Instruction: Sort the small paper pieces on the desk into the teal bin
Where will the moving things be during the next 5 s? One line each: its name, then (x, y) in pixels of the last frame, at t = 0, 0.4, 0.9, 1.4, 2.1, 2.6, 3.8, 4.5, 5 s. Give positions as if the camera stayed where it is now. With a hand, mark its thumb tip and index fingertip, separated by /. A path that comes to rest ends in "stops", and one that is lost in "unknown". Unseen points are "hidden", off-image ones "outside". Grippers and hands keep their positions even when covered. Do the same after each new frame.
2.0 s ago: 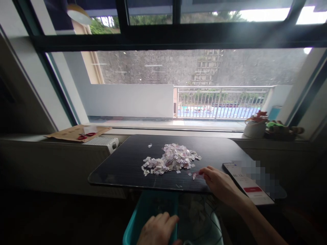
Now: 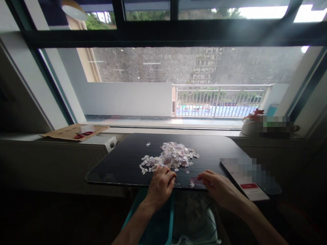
translucent pink plastic scraper: (196, 182) (198, 182) (197, 185) (199, 189) (196, 172) (191, 172) (186, 173) (197, 185) (198, 184)
left hand: (173, 178)/(177, 177) (173, 178)/(177, 177) (173, 178)/(177, 178) (175, 178)/(179, 174) (183, 174)/(188, 171) (178, 175)/(183, 172) (161, 187)/(166, 183) stops
right hand: (206, 181)/(197, 182) (207, 181)/(199, 181) (206, 184)/(198, 184) (208, 190)/(200, 192) (204, 172)/(197, 170) (200, 173)/(193, 172) (193, 172)/(187, 174) (206, 183)/(198, 185) (208, 183)/(200, 183)

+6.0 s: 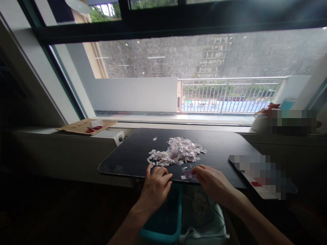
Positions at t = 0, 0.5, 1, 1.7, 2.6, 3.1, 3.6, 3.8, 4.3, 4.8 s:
translucent pink plastic scraper: (191, 175) (196, 180) (202, 170) (191, 165) (193, 164) (178, 174) (175, 179) (186, 169) (197, 169) (196, 169)
teal plastic bin: (163, 214) (163, 214) (163, 214) (163, 214) (163, 214) (163, 214) (163, 214) (163, 214) (163, 214) (152, 215)
left hand: (169, 181)/(174, 177) (169, 181)/(174, 178) (169, 181)/(174, 177) (179, 175)/(182, 172) (174, 175)/(178, 173) (150, 188)/(155, 181) (149, 190)/(154, 179) (149, 189)/(154, 179) outside (147, 244)/(152, 214)
right hand: (200, 174)/(193, 175) (203, 177)/(196, 179) (206, 177)/(200, 177) (196, 167)/(193, 169) (197, 168)/(193, 169) (184, 175)/(180, 177) (183, 182)/(177, 184) (191, 172)/(187, 173) (203, 171)/(199, 170) (201, 169)/(197, 169)

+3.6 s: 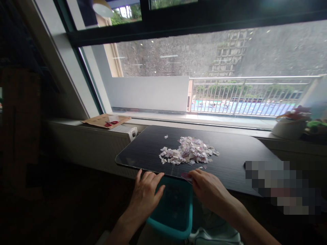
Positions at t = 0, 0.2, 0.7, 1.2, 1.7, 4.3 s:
translucent pink plastic scraper: (187, 177) (198, 168) (209, 170) (208, 169) (197, 198) (238, 228)
teal plastic bin: (173, 206) (173, 206) (173, 206) (163, 209) (165, 204) (175, 207)
left hand: (161, 185)/(166, 175) (161, 183)/(166, 175) outside (158, 234)/(163, 208) (164, 236)/(161, 239) (196, 222)/(198, 221)
right hand: (195, 181)/(189, 182) (204, 172)/(198, 172) (216, 172)/(211, 171) (213, 171)/(209, 170) (207, 204)/(206, 209) (246, 236)/(249, 243)

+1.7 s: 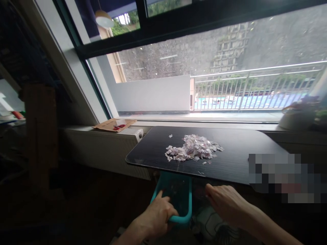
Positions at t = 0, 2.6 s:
translucent pink plastic scraper: (203, 190) (244, 216)
teal plastic bin: (174, 197) (182, 197)
left hand: (174, 224)/(172, 227) (202, 209)/(203, 209)
right hand: (213, 195)/(212, 200) (252, 222)/(255, 229)

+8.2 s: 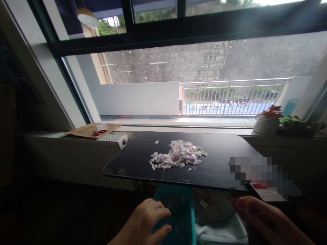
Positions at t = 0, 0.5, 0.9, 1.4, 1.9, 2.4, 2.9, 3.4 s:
translucent pink plastic scraper: (235, 202) (202, 162) (201, 164) (194, 177) (198, 175) (195, 180) (183, 176) (180, 180)
left hand: (170, 230)/(172, 219) (169, 179)/(170, 178) (168, 183)/(171, 179) (168, 183)/(171, 180) (167, 183)/(172, 180) (168, 183)/(172, 180) (168, 184)/(172, 180) (165, 184)/(171, 179)
right hand: (245, 211)/(240, 213) (205, 163)/(202, 163) (206, 164)/(202, 165) (203, 177)/(196, 178) (205, 176)/(199, 176) (201, 181)/(197, 184) (193, 178)/(188, 179) (188, 181)/(182, 182)

